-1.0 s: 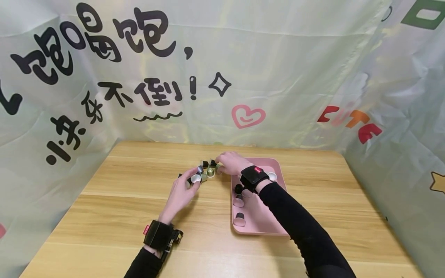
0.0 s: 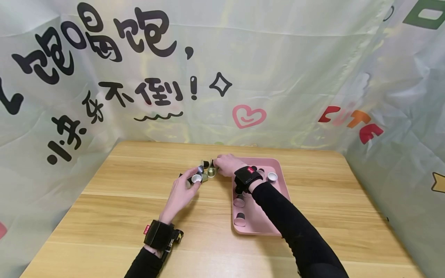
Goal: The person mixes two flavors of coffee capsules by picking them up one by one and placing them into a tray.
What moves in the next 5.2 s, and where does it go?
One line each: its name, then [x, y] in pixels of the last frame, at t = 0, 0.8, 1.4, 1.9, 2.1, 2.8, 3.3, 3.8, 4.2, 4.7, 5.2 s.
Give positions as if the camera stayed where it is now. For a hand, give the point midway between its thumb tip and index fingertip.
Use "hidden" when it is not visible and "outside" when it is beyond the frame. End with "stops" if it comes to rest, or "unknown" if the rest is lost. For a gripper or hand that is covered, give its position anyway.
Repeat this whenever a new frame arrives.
olive-gold coffee capsule: hidden hidden [222, 171] [231, 169] [239, 169] [263, 174] [269, 184] stops
right hand: [223, 171] [224, 173] [224, 171] [232, 171] [239, 171] [262, 177] [271, 187] [271, 188] [270, 188] [270, 186] [283, 182]

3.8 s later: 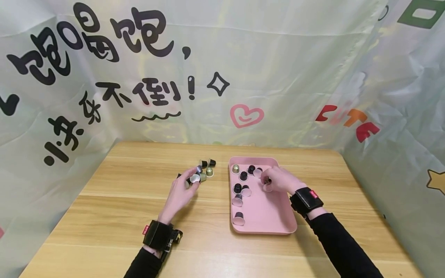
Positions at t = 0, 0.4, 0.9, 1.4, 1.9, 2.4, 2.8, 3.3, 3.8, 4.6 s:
left hand: [200, 177] [200, 177] [201, 177] [201, 177] [204, 177] [207, 178] [208, 177] [208, 178] [208, 180] [216, 181]
right hand: [269, 187] [268, 187] [268, 185] [281, 181] stops

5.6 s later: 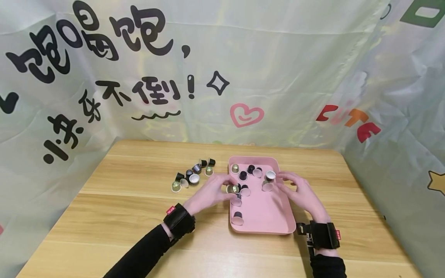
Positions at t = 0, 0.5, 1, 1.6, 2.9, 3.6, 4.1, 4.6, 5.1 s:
gold coffee capsule: [232, 188] [244, 198] [251, 205] [252, 208] [251, 215] stops
left hand: [241, 193] [253, 203] [259, 210] [260, 214] [234, 186] [207, 179] stops

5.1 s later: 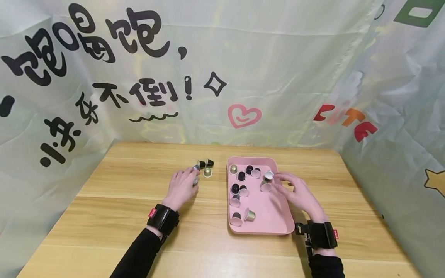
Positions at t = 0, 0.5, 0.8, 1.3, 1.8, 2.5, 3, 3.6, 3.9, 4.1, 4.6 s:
dark blue coffee capsule with silver lid: [195, 181] [196, 181] [197, 181] [198, 182] [200, 180] [213, 179] [228, 186] [243, 194] [246, 197] [247, 198] [246, 203]
left hand: [201, 181] [201, 181] [201, 182] [202, 183] [205, 181] [220, 180] [236, 190] [249, 197] [250, 199] stops

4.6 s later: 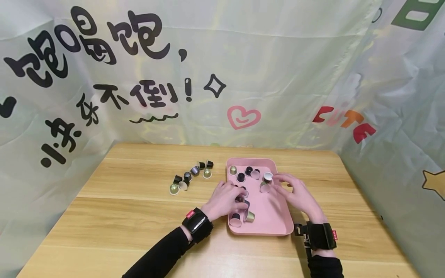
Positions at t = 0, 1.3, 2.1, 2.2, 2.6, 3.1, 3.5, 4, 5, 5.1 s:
left hand: [252, 202] [212, 192] [208, 192] [208, 192] [207, 191] [204, 188] stops
right hand: [277, 183] [270, 182] [239, 168] [236, 168] [226, 164] [216, 162] [212, 163] [211, 163] [213, 167] [213, 166]

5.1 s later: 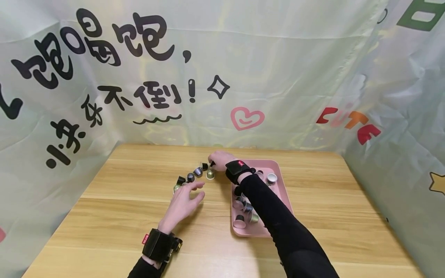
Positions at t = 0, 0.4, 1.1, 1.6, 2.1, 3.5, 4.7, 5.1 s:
black coffee capsule: [212, 164] [214, 159] [227, 156] [242, 155] [259, 166] [258, 181] stops
right hand: [216, 168] [216, 164] [226, 161] [243, 160] [258, 169] [259, 186] [266, 180] [271, 181]

